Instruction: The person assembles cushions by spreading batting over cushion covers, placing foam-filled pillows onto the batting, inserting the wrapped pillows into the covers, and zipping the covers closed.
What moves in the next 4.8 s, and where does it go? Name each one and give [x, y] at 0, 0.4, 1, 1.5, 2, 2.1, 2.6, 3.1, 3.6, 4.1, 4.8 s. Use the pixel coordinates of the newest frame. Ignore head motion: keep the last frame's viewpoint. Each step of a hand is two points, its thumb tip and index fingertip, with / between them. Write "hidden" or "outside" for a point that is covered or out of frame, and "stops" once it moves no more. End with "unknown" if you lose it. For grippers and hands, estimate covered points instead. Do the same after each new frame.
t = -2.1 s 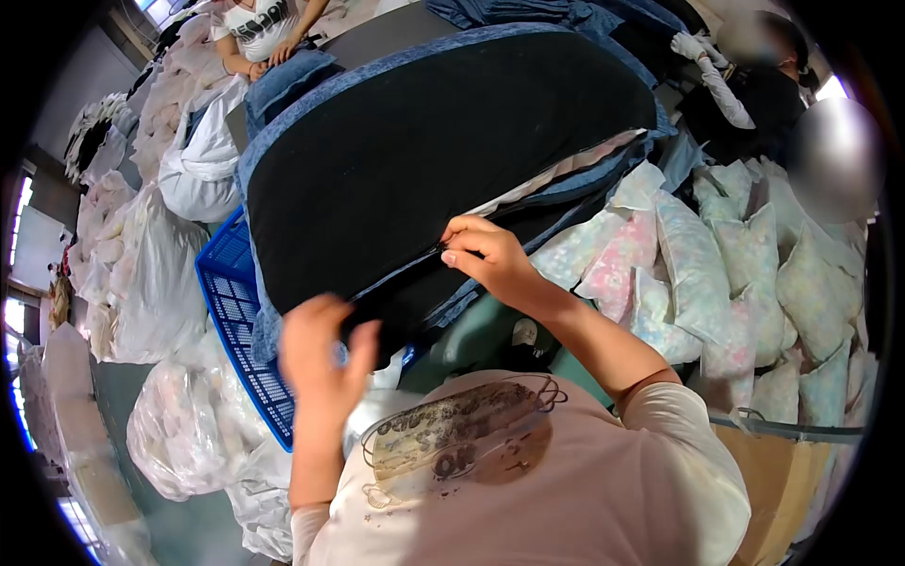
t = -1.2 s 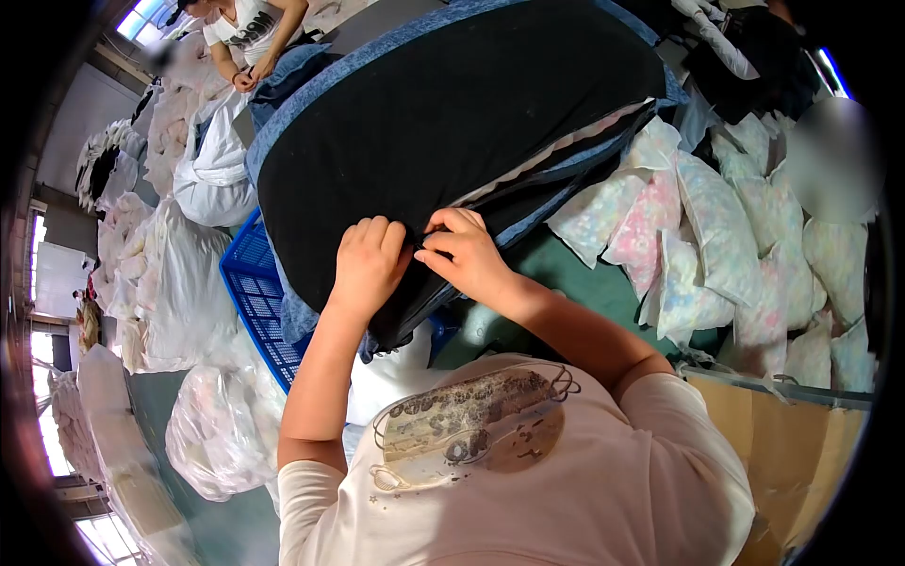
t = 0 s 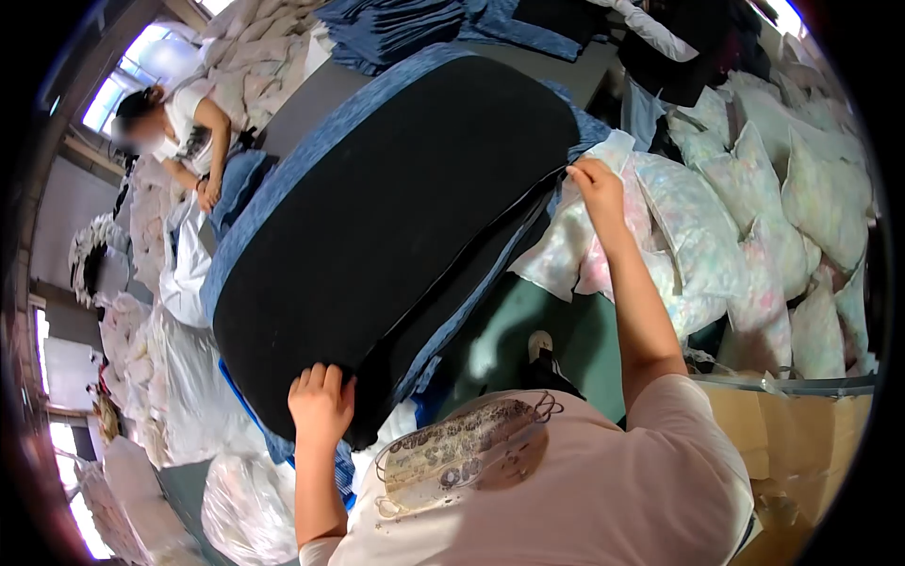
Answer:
blue and black zippered cushion: [396, 226] [448, 157] [493, 111] [482, 110] [474, 122] [451, 135] [352, 270] [367, 528] hidden hidden hidden
left hand: [350, 384]/[341, 385] [569, 147]/[573, 121] [590, 133]/[577, 121] [591, 130]/[583, 127] [593, 130]/[591, 120] [562, 120]/[560, 102] [285, 394]/[279, 398] outside unknown
right hand: [572, 171]/[575, 167] [567, 159]/[570, 160] [564, 151]/[561, 157] [569, 153]/[568, 154] [573, 151]/[587, 162] [579, 144]/[592, 157] [479, 107]/[475, 107] [301, 350]/[302, 340] outside [434, 494]/[417, 496] [387, 372]/[381, 374]

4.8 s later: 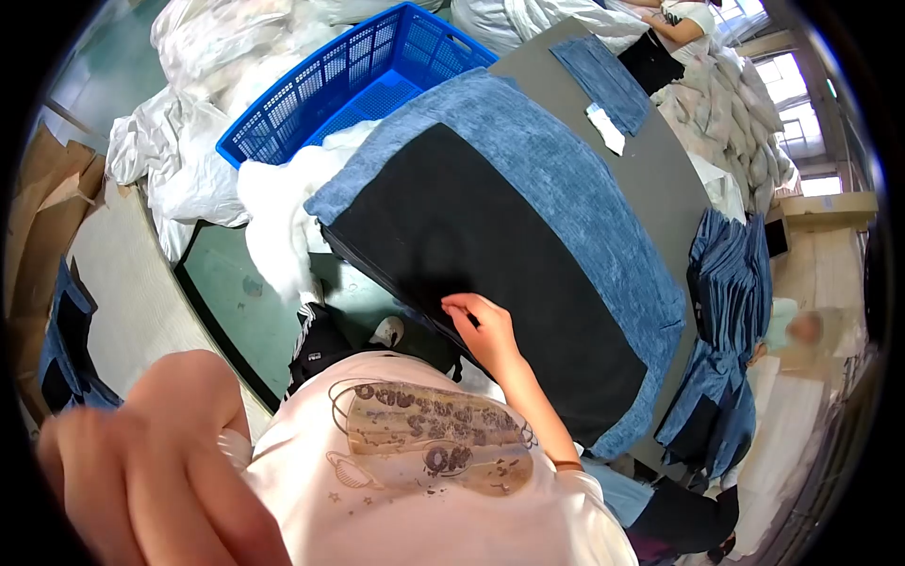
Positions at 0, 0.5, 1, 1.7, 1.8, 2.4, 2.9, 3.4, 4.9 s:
white batting sheet: [283, 212] [283, 212] [283, 212] [326, 233] [341, 252] [322, 272] [318, 223] [366, 350] [522, 120]
crumpled pile of white batting: [339, 149] [339, 149] [339, 149] [339, 149] [339, 149] [331, 160] [344, 137] [358, 115] [358, 115]
right hand: [451, 308]/[448, 299] [288, 231]/[280, 223] [280, 271]/[284, 274] [342, 337]/[357, 333] [368, 374]/[384, 370] [386, 477]/[394, 482] [393, 516]/[405, 522] outside [711, 341]/[722, 318]

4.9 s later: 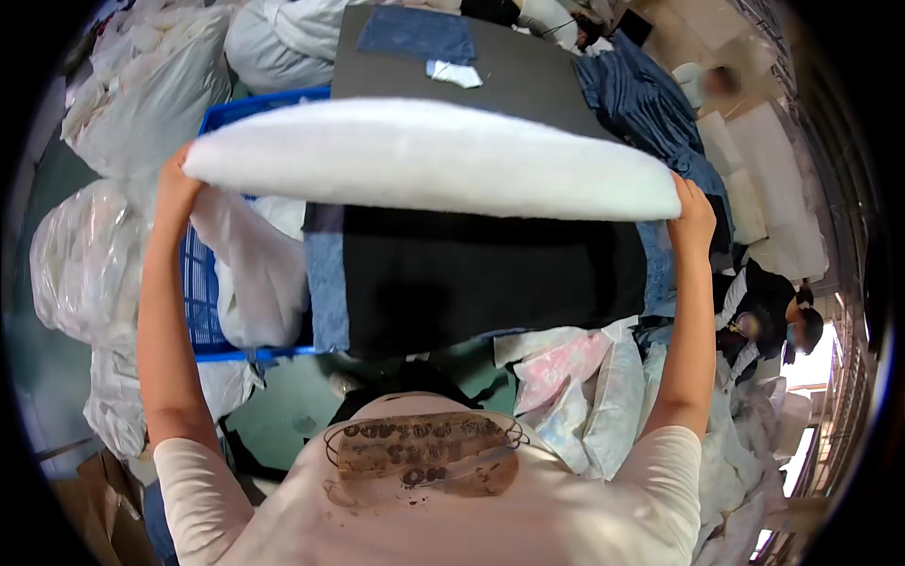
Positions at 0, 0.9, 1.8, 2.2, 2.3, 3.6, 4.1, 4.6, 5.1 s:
white batting sheet: [424, 158] [549, 222] [525, 187] [497, 195] [495, 196] [677, 237] [575, 164] [605, 154] [581, 196]
left hand: [217, 166]/[218, 150] [445, 194]/[437, 171] [457, 204]/[456, 187] [456, 223]/[449, 207] [439, 250]/[434, 235] [450, 176]/[447, 153] [445, 171]/[444, 149] [442, 173]/[444, 151] [550, 192]/[548, 167]
right hand: [673, 195]/[670, 174] [483, 201]/[497, 149] [544, 180]/[540, 167] [501, 181]/[506, 159] [499, 178]/[504, 162] [674, 150]/[666, 148] [546, 107]/[561, 89] [632, 188]/[633, 185] [574, 244]/[568, 233]

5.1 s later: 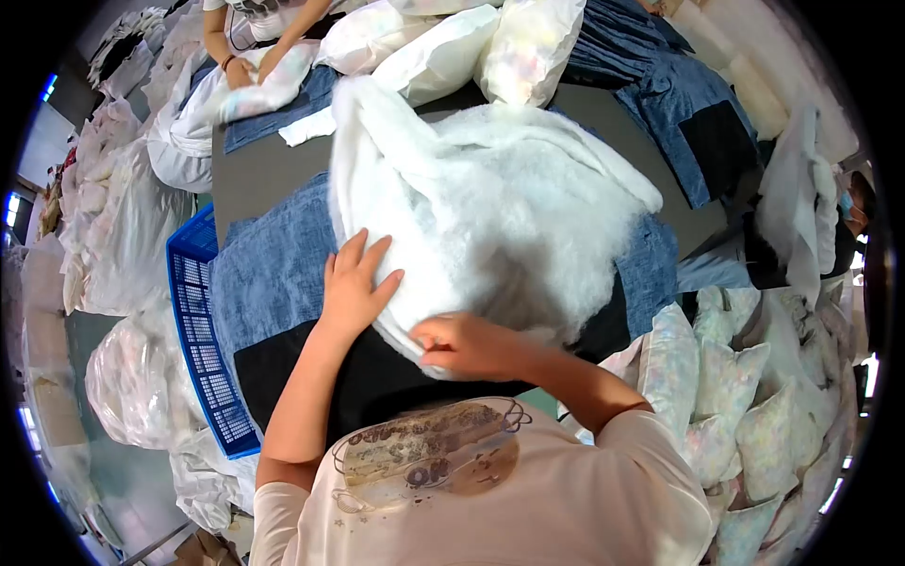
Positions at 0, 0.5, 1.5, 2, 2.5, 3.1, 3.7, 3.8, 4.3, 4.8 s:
white batting sheet: [481, 226] [478, 219] [429, 241] [401, 292] [399, 255] [259, 352] [246, 345] [242, 345] [223, 351] [253, 345]
left hand: [395, 275]/[384, 240] [365, 234]/[383, 230] [314, 256]/[340, 247] [363, 310]/[337, 274] [305, 376]/[323, 351] [207, 427]/[211, 422] [243, 413]/[238, 402] [238, 403]/[235, 393] [223, 387]/[218, 375] [232, 405]/[243, 386]
right hand: [430, 355]/[422, 338] [434, 286]/[436, 250] [555, 175]/[560, 169] [265, 143]/[268, 143] [319, 89]/[307, 66] [196, 251]/[198, 251] [211, 301]/[203, 299] [206, 298]/[198, 297] [183, 289]/[179, 288] [207, 290]/[204, 283]

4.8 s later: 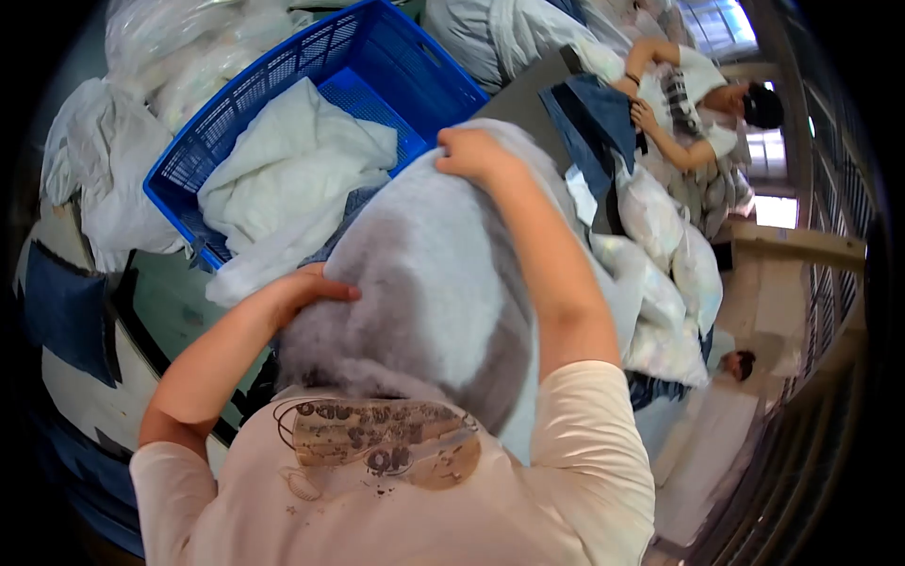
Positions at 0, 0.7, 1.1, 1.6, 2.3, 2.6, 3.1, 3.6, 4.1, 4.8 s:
white batting sheet: [438, 283] [533, 381] [571, 416] [557, 410] [576, 379] [558, 364] [554, 361] [563, 373] [552, 360] [557, 366]
foam-filled white pillow: [667, 351] [667, 351] [667, 351] [667, 351] [667, 351] [667, 351] [663, 337] [651, 333] stops
left hand: [358, 296]/[367, 279] [420, 344]/[435, 300] [473, 439]/[503, 389] [522, 377]/[544, 354] [604, 264]/[600, 255] [583, 286]/[577, 275] [586, 292]/[591, 276] [585, 300]/[586, 292] [587, 305]/[576, 283] [587, 287]/[576, 269]
right hand: [446, 159]/[444, 143] [588, 447]/[584, 446] [614, 462]/[612, 460] [633, 450]/[634, 447] [649, 400]/[649, 401] [623, 378]/[632, 376] [685, 340]/[673, 336] [618, 359]/[616, 348] [609, 352]/[609, 344] [606, 366]/[609, 360]

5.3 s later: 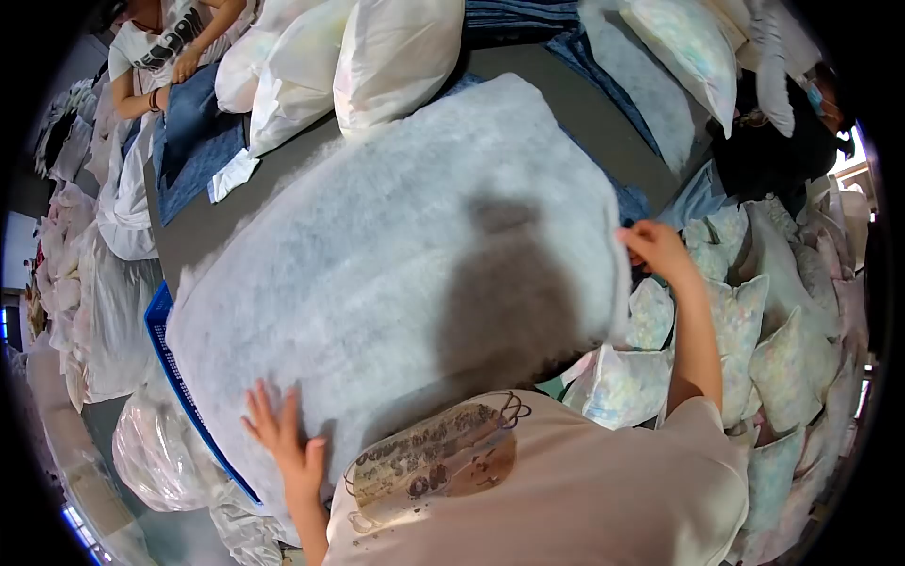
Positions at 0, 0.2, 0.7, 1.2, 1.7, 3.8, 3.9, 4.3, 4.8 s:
white batting sheet: [403, 269] [406, 281] [396, 314] [470, 343] [368, 225] stops
foam-filled white pillow: [622, 385] [622, 385] [622, 385] [622, 385] [622, 385] [677, 502] [651, 521] [608, 530] [265, 554]
left hand: [324, 433]/[288, 390] [370, 439]/[326, 395] [383, 465]/[380, 431] [410, 472]/[407, 442] [607, 331]/[635, 293] [625, 407]/[639, 380] [631, 441]/[631, 426] outside/[511, 536] [179, 549]/[182, 514]
right hand: [621, 234]/[634, 244] [619, 246]/[626, 239] [656, 245]/[659, 234] [547, 394]/[562, 376] [575, 449]/[574, 452] outside outside [744, 553]/[755, 546] [513, 549]/[557, 553]

